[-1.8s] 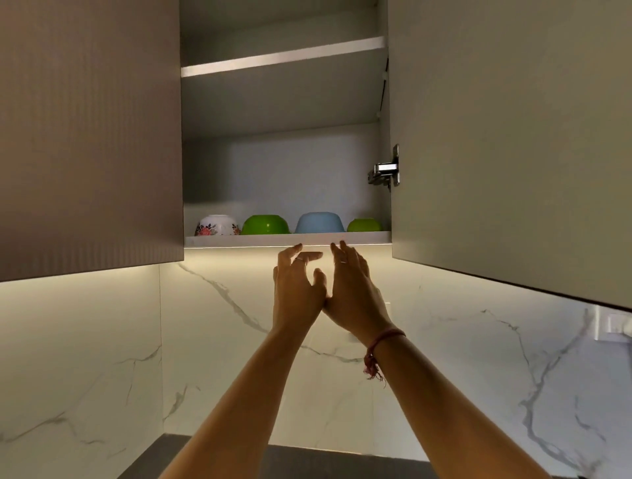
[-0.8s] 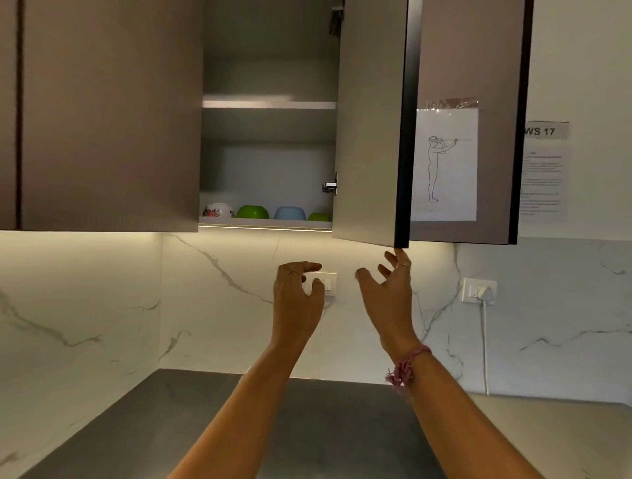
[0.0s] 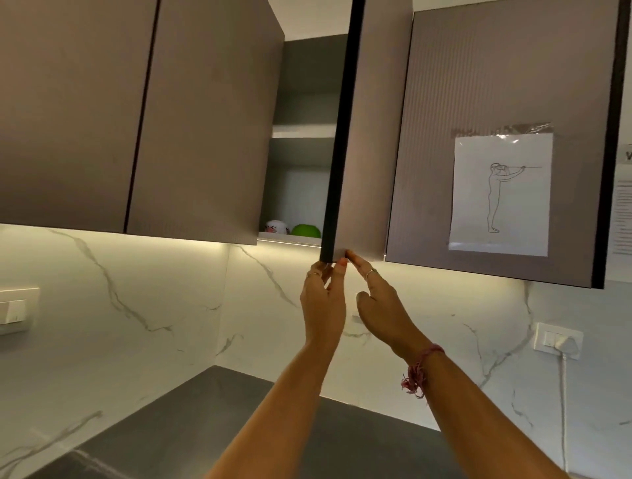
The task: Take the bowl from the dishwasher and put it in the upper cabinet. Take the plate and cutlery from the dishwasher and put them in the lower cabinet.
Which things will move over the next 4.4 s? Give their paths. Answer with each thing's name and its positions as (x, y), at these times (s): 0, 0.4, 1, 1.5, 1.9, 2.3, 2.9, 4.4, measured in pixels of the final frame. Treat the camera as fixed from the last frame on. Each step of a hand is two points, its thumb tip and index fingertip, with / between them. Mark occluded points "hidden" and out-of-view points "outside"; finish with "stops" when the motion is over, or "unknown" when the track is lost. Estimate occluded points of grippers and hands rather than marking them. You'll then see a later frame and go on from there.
ribbed taupe upper cabinet door: (363, 128) (331, 140) (322, 164) (334, 177) (333, 190) (331, 203) (331, 203) hidden
left hand: (338, 262)/(332, 257) (271, 250)/(276, 246) (254, 242)/(261, 243) (272, 243)/(277, 242) (279, 245)/(282, 246) (322, 276)/(322, 272) (414, 449)/(413, 438) unknown
right hand: (356, 286)/(351, 252) (330, 286)/(326, 249) (317, 260)/(320, 240) (329, 262)/(326, 243) (328, 260)/(327, 243) (356, 286)/(356, 270) (506, 473)/(496, 441) unknown

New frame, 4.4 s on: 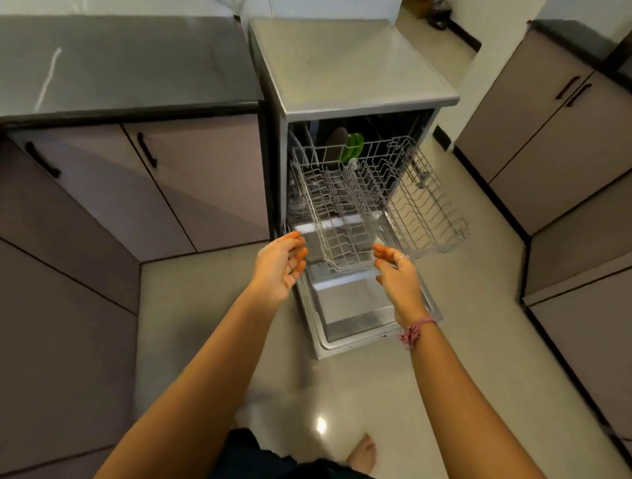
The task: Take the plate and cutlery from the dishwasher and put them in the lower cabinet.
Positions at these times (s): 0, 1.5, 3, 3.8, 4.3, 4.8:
upper wire dishwasher rack: (373, 202) (378, 190) (354, 146) (349, 144) stops
lower wire dishwasher rack: (341, 178) (341, 178) (341, 178) (338, 181) (336, 178) (350, 209)
left hand: (298, 242)/(301, 234) (378, 237)/(376, 245) (335, 150)/(340, 141) (337, 196)/(335, 198) (349, 213)/(346, 214) (370, 254)/(357, 248)
right hand: (378, 260)/(373, 246) (419, 247)/(415, 237) (369, 148)/(366, 145) (354, 191)/(346, 178) (354, 200)/(351, 204) (376, 244)/(374, 250)

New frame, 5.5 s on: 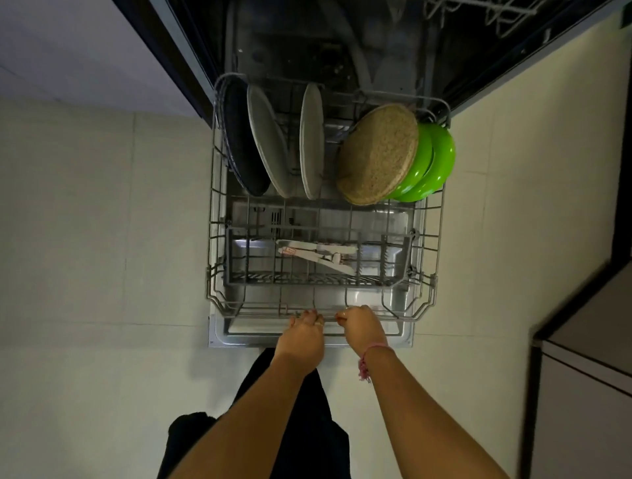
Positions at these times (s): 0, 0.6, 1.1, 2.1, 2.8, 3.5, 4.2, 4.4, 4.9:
dark speckled plate: (242, 136) (242, 136) (237, 143) (260, 271) (265, 324) hidden hidden hidden hidden
off-white plate: (270, 141) (270, 141) (270, 141) (264, 137) (284, 251) (266, 260) (267, 245) (279, 300) (240, 227)
off-white plate: (312, 141) (312, 141) (312, 141) (312, 141) (312, 141) (312, 141) (272, 152) (288, 221) (318, 252)
left hand: (312, 332)/(317, 307) (252, 226)/(239, 219) (224, 162)/(227, 170) (188, 281)/(218, 276) (204, 272)/(229, 268) (214, 261)/(231, 267) (205, 242)/(240, 241) (208, 239)/(248, 233) (220, 248)/(268, 238)
right hand: (346, 319)/(334, 319) (303, 272)/(300, 284) (286, 241)/(280, 249) (275, 185)/(276, 180) (345, 248)/(342, 218) (310, 222)/(315, 205) (307, 220)/(304, 210) (321, 285)/(317, 281) (389, 201)/(393, 192)

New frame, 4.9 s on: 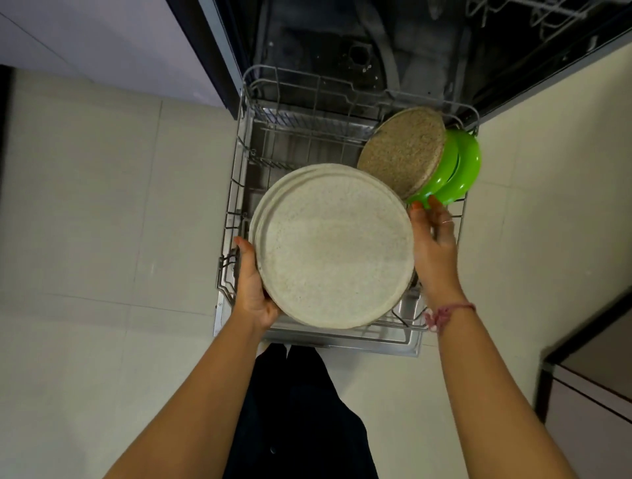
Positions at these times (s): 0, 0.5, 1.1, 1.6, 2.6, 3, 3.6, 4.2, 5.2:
off-white plate: (335, 249) (339, 229) (343, 208) (293, 173) hidden hidden hidden hidden hidden
brown speckled plate: (403, 151) (403, 151) (424, 132) (366, 212) (354, 229) (348, 222) (332, 225) (368, 151) (319, 154)
green plastic plate: (444, 168) (444, 168) (444, 168) (444, 168) (444, 168) (424, 163) (414, 169) (368, 208) (353, 203)
green plastic plate: (467, 169) (467, 169) (467, 169) (467, 169) (467, 169) (467, 169) (467, 169) (467, 169) (433, 160)
left hand: (237, 236)/(284, 232) (298, 230)/(307, 234) (299, 204)/(313, 206) (294, 200)/(314, 203) (306, 222)/(318, 217) (299, 217)/(316, 209) (311, 202)/(331, 191) (310, 210)/(334, 199) (298, 203)/(315, 196)
right hand: (413, 203)/(417, 194) (413, 191)/(401, 204) (435, 147)/(436, 140) (390, 279)/(372, 266) (424, 194)/(416, 193) (430, 180)/(432, 178) (426, 234)/(422, 223) (447, 193)/(447, 182) (433, 206)/(422, 188)

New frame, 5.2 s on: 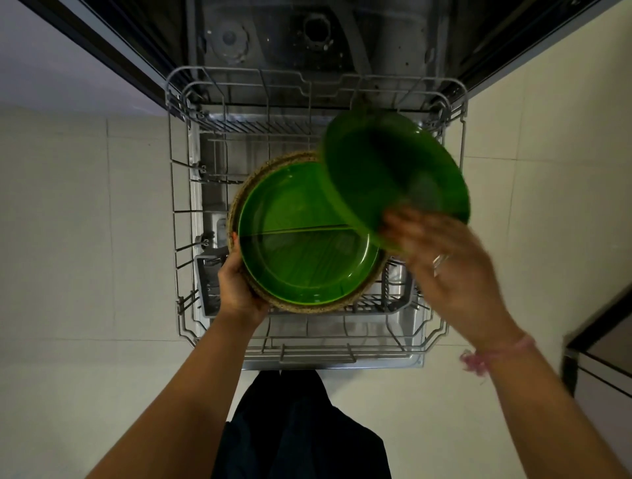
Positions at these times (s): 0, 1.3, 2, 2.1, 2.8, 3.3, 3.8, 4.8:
brown speckled plate: (267, 170) (226, 251) (204, 279) (202, 277) (198, 274) (201, 277) stops
green plastic plate: (395, 180) (219, 338) (195, 361) (192, 359) (186, 354) (191, 358) (195, 358) (190, 393)
bunch of steel forks and knives: hidden (332, 253) (332, 253) (332, 253) (316, 257) (331, 253) (333, 261) (268, 325)
left hand: (243, 239)/(267, 224) (171, 346)/(183, 328) (154, 358)/(168, 348) (151, 355)/(165, 346) (146, 348)/(162, 339) (149, 351)/(165, 344) (149, 351)/(165, 339) (147, 359)/(174, 360)
right hand: (401, 243)/(384, 218) (342, 318)/(340, 317) (302, 281)/(304, 292) (293, 271)/(291, 284) (301, 303)/(292, 303) (286, 257)/(286, 272) (293, 284)/(294, 290) (188, 436)/(216, 434)

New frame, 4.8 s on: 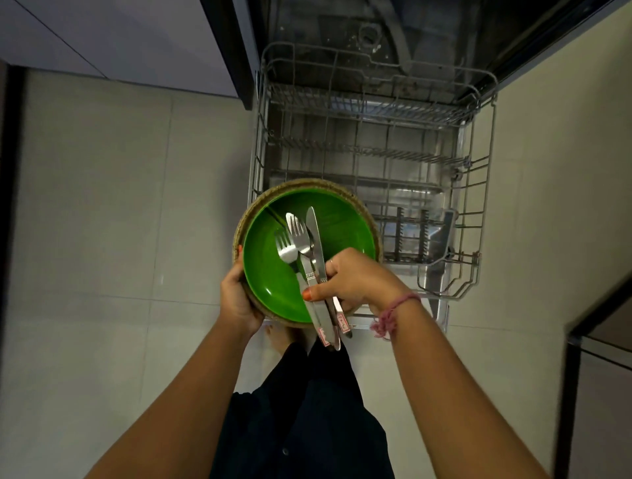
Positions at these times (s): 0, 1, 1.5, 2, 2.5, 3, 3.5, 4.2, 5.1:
brown speckled plate: (308, 185) (277, 209) (263, 233) (270, 241) (239, 262) outside hidden hidden hidden
green plastic plate: (309, 255) (279, 280) (264, 302) (274, 322) (255, 382) (4, 436) outside hidden hidden
bunch of steel forks and knives: (313, 277) (287, 289) (272, 310) (284, 315) (282, 316) (219, 292) (34, 255) outside outside
taupe lower cabinet door with black handle: (138, 41) (138, 41) (138, 41) (138, 41) (138, 41) (138, 41) (138, 41) (138, 41) outside
left hand: (249, 253)/(277, 249) (222, 282)/(242, 274) (211, 305)/(229, 296) (209, 324)/(232, 317) (140, 395)/(190, 386) outside unknown
right hand: (301, 295)/(327, 291) (402, 251)/(402, 250) (371, 286)/(366, 288) (364, 301)/(358, 304) (369, 285)/(332, 328) (166, 270)/(155, 379) outside unknown

